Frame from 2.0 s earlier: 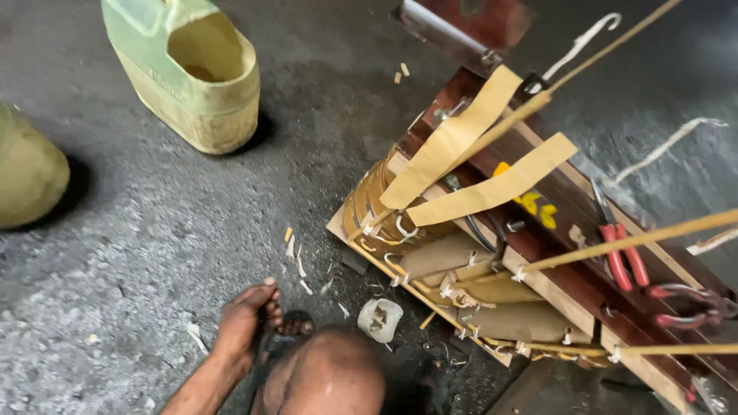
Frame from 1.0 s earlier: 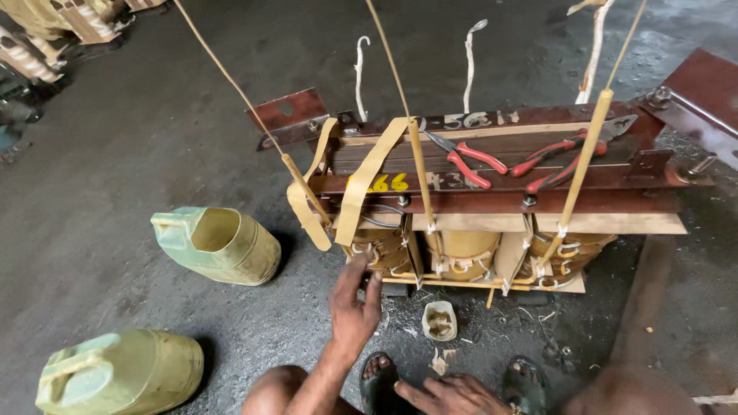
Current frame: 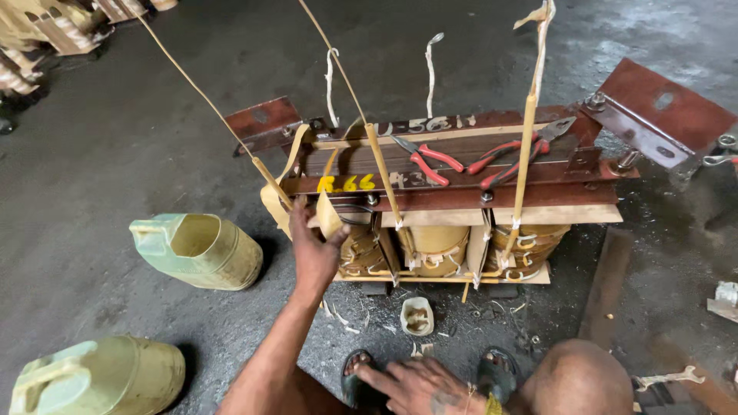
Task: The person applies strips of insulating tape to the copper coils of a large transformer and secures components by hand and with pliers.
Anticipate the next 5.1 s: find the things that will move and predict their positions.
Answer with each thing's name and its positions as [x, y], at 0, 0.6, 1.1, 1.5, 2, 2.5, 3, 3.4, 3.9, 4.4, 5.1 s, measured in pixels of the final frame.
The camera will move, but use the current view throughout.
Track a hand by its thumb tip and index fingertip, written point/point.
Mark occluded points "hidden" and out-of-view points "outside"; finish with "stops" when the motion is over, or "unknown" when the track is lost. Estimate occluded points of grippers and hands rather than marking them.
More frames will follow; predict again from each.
long tan insulating paper strip: [329, 211] [306, 370] [333, 402] [357, 403] outside outside outside outside stops
short tan insulating paper piece: hidden hidden hidden hidden hidden hidden [339, 363] [352, 354] [424, 389] [498, 380] [512, 411]
left hand: [346, 230]/[301, 200] [254, 373]/[217, 359] outside outside/[318, 363] outside outside outside outside/[367, 399] [416, 400]/[423, 388] [466, 372]/[477, 370] [467, 401]/[479, 400]
right hand: [384, 402]/[360, 360] [369, 387]/[360, 340] [396, 376]/[387, 336] [393, 392]/[373, 338] [385, 355]/[384, 319] outside/[324, 391] [358, 340]/[358, 310] [375, 341]/[372, 308] [457, 383]/[468, 345] [533, 390]/[548, 359] outside

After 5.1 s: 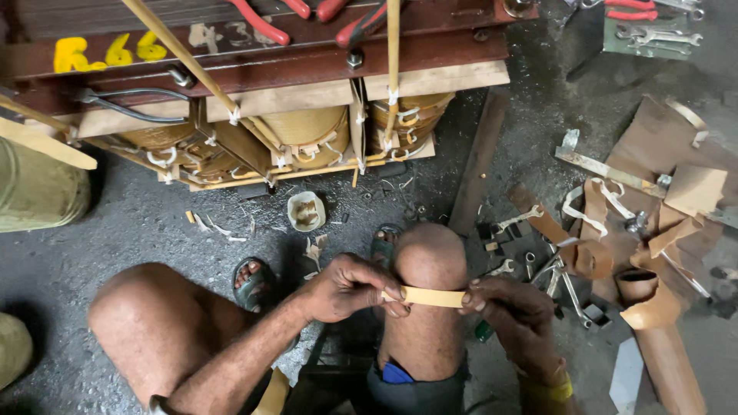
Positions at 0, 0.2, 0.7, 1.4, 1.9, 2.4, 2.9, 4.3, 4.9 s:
short tan insulating paper piece: [431, 297] [429, 298] [435, 286] [412, 278] [405, 277] [434, 270] hidden [272, 267] [185, 174]
left hand: [386, 299]/[398, 296] [385, 297]/[397, 295] [413, 285]/[382, 292] [384, 286]/[359, 245] [384, 279]/[363, 232] [402, 274]/[378, 229] [381, 276]/[398, 253] [258, 277]/[266, 274] [183, 181]/[196, 180]
right hand: [483, 305]/[477, 296] [475, 303]/[471, 299] [466, 294]/[549, 252] [514, 266]/[495, 229] [440, 272]/[471, 225] [478, 256]/[512, 207] [408, 272]/[453, 224] [278, 265]/[276, 217] [337, 239]/[333, 218]

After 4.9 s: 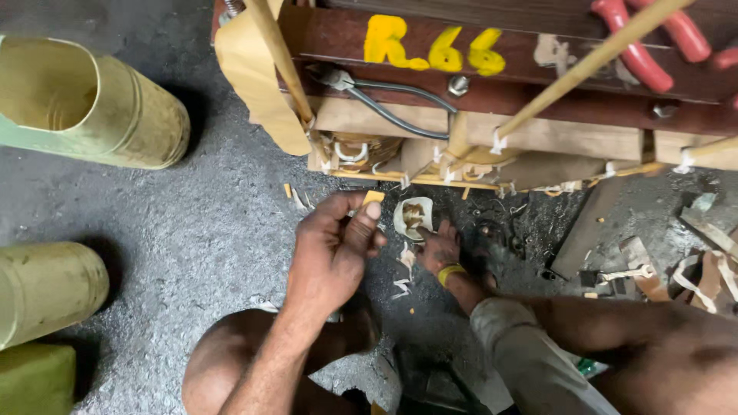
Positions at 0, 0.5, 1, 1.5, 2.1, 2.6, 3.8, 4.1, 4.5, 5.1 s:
short tan insulating paper piece: [372, 201] [391, 218] [418, 240] [399, 277] [370, 258] [362, 239] [362, 197] [355, 189] [364, 195] [372, 168]
left hand: [375, 211]/[380, 208] [391, 215]/[396, 206] [423, 216]/[430, 206] [413, 253]/[421, 235] [377, 241]/[386, 216] [365, 228]/[368, 199] [361, 185]/[357, 165] [351, 179]/[357, 161] [373, 173]/[374, 164] [368, 166]/[376, 161]
right hand: [420, 254]/[418, 230] [416, 241]/[416, 221] [429, 244]/[441, 202] [424, 252]/[413, 230] [403, 255]/[383, 229] [399, 234]/[394, 191] [373, 189]/[374, 167] [375, 183]/[372, 158] [370, 164]/[369, 150] [383, 156]/[380, 146]

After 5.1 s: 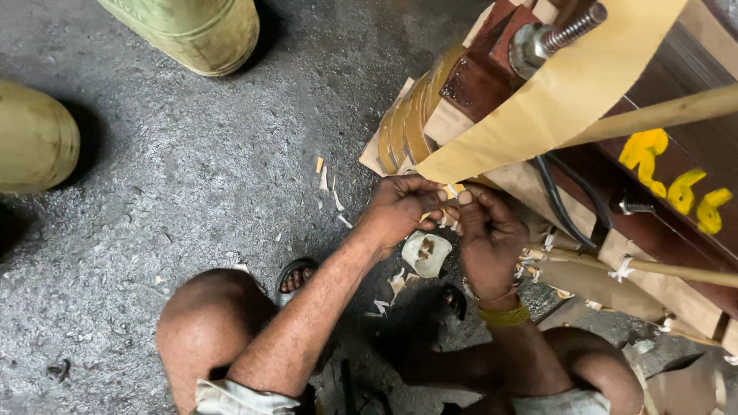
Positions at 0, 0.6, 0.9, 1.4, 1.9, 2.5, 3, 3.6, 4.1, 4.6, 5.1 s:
left hand: [443, 197]/[447, 195] [445, 187]/[450, 191] [441, 199]/[446, 194] [443, 205]/[447, 195] [436, 205]/[443, 203] [434, 193]/[425, 207] [430, 199]/[432, 193] [433, 192]/[432, 189] [430, 197]/[435, 185] [441, 210]/[443, 196] [436, 201]/[434, 192]
right hand: [466, 197]/[464, 186] [447, 211]/[445, 195] [459, 207]/[461, 192] [454, 207]/[456, 190] [451, 210]/[447, 192] [449, 203]/[451, 179] [447, 201]/[434, 203] [440, 232]/[453, 191] [428, 228]/[435, 192] [457, 219]/[473, 188] [455, 221]/[472, 184]

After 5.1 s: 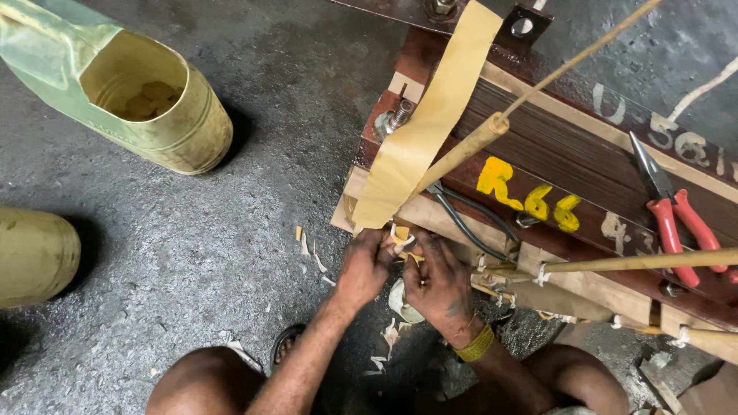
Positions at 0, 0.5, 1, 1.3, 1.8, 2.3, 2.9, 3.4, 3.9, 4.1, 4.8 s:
short tan insulating paper piece: [401, 234] [390, 260] [410, 250] [409, 242] [411, 233] [396, 236] [402, 235] [402, 255] [410, 246] [403, 243] [401, 237]
left hand: [397, 247]/[395, 239] [388, 264]/[373, 269] [392, 250]/[394, 233] [397, 244]/[401, 236] [395, 238]/[398, 235] [398, 243]/[398, 231] [398, 244]/[395, 240] [397, 243]/[391, 252] [401, 252]/[408, 240] [399, 245]/[402, 237] [403, 244]/[401, 228]
right hand: [413, 263]/[419, 228] [402, 253]/[400, 237] [405, 247]/[404, 234] [410, 245]/[405, 234] [396, 296]/[408, 292] [394, 283]/[407, 274] [410, 270]/[417, 253] [403, 266]/[415, 244] [428, 241]/[418, 240] [431, 251]/[423, 250] [406, 291]/[414, 279]

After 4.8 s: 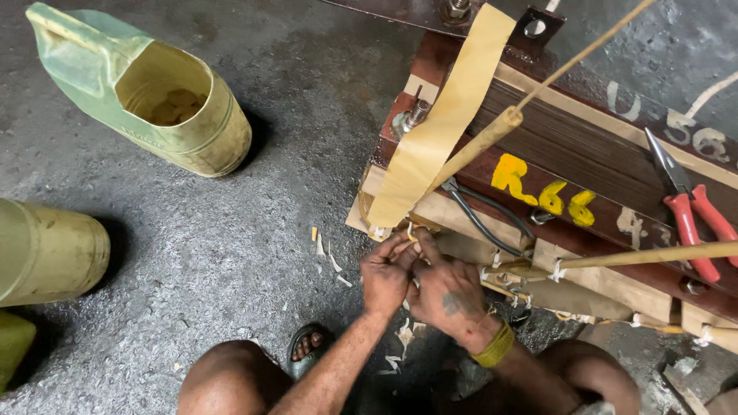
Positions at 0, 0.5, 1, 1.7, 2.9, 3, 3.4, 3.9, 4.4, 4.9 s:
short tan insulating paper piece: [413, 240] [407, 238] [412, 246] [419, 254] [422, 253] [423, 252] [424, 251] [426, 249] [425, 250] [425, 241]
left hand: [415, 246]/[413, 231] [408, 249]/[408, 238] [411, 250]/[405, 247] [417, 250]/[417, 236] [410, 236]/[421, 235] [410, 236]/[421, 235] [409, 234]/[421, 232] [407, 233]/[422, 231] [410, 234]/[421, 232] [409, 237]/[420, 238]
right hand: [418, 292]/[426, 281] [415, 288]/[420, 278] [422, 272]/[429, 246] [423, 264]/[435, 245] [425, 318]/[431, 289] [427, 297]/[438, 273] [436, 304]/[427, 282] [427, 301]/[414, 274] [435, 304]/[431, 286] [432, 253]/[432, 238]

